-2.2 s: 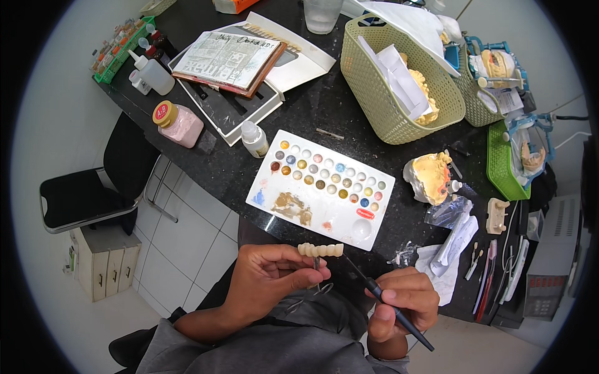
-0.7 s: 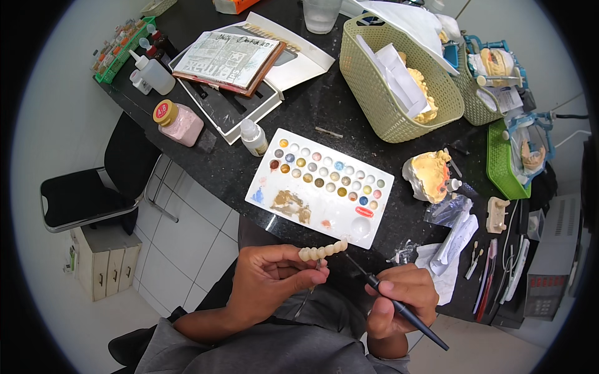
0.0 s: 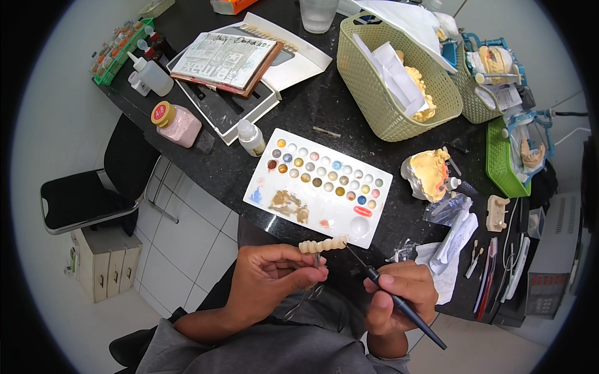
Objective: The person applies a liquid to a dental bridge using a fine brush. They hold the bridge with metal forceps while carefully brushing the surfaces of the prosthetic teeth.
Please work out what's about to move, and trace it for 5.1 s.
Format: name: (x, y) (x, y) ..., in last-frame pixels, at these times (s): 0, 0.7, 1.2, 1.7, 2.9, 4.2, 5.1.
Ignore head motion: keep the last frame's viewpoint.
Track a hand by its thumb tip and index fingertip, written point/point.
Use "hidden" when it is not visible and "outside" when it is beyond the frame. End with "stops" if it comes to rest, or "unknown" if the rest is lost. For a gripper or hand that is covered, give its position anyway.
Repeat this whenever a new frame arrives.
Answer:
fine black-handled brush: (396, 297) (392, 303) (392, 298) (392, 296) (393, 298) (389, 304) (413, 295)
right hand: (375, 286)/(384, 277) (372, 288)/(379, 280) (370, 285)/(378, 276) (371, 283)/(379, 274) (370, 283)/(376, 276) (364, 290)/(369, 282) (399, 300)/(406, 285)

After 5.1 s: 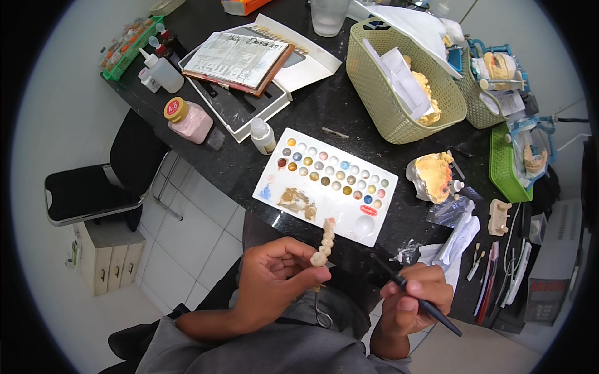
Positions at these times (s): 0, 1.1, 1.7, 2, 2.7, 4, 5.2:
ivory dental bridge: (326, 243) hidden (338, 211) (343, 213) (342, 207) (327, 214) (335, 206)
metal forceps: (317, 289) hidden (320, 274) (324, 276) (324, 273) (322, 276) (321, 271)
fine black-handled brush: (416, 293) (402, 291) (417, 274) (414, 269) (392, 287) (411, 271) (394, 280)
right hand: (402, 297)/(408, 282) (383, 285)/(401, 277) (390, 258)/(396, 250) (392, 251)/(398, 243) (372, 277)/(392, 270) (388, 255)/(395, 246) (376, 275)/(388, 266)

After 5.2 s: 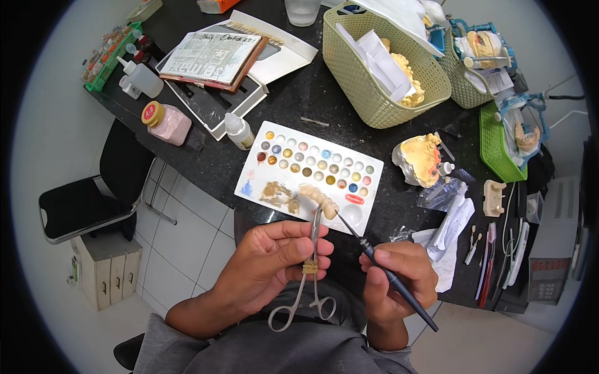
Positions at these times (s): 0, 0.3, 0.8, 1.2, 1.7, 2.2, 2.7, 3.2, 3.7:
ivory dental bridge: (320, 198) (316, 201) (313, 223) (316, 216) (318, 211) (320, 211) (319, 215) (321, 218) (316, 220)
metal forceps: (311, 266) (314, 266) (315, 275) (316, 274) (314, 272) (314, 272) (317, 274) (319, 275) (314, 273)
fine black-handled brush: (387, 271) (396, 278) (412, 259) (413, 256) (388, 281) (384, 279) (385, 281) (393, 287) (422, 254)
left hand: (304, 239)/(320, 229) (308, 245)/(320, 231) (314, 262)/(314, 245) (317, 259)/(316, 243) (315, 254)/(318, 239) (315, 254)/(318, 240) (318, 258)/(319, 242) (319, 260)/(318, 243) (314, 261)/(315, 242)
right hand: (368, 267)/(379, 257) (382, 268)/(393, 255) (386, 244)/(390, 235) (388, 241)/(392, 232) (374, 277)/(389, 262) (368, 272)/(377, 263) (368, 275)/(379, 264) (378, 280)/(389, 267) (392, 240)/(396, 231)

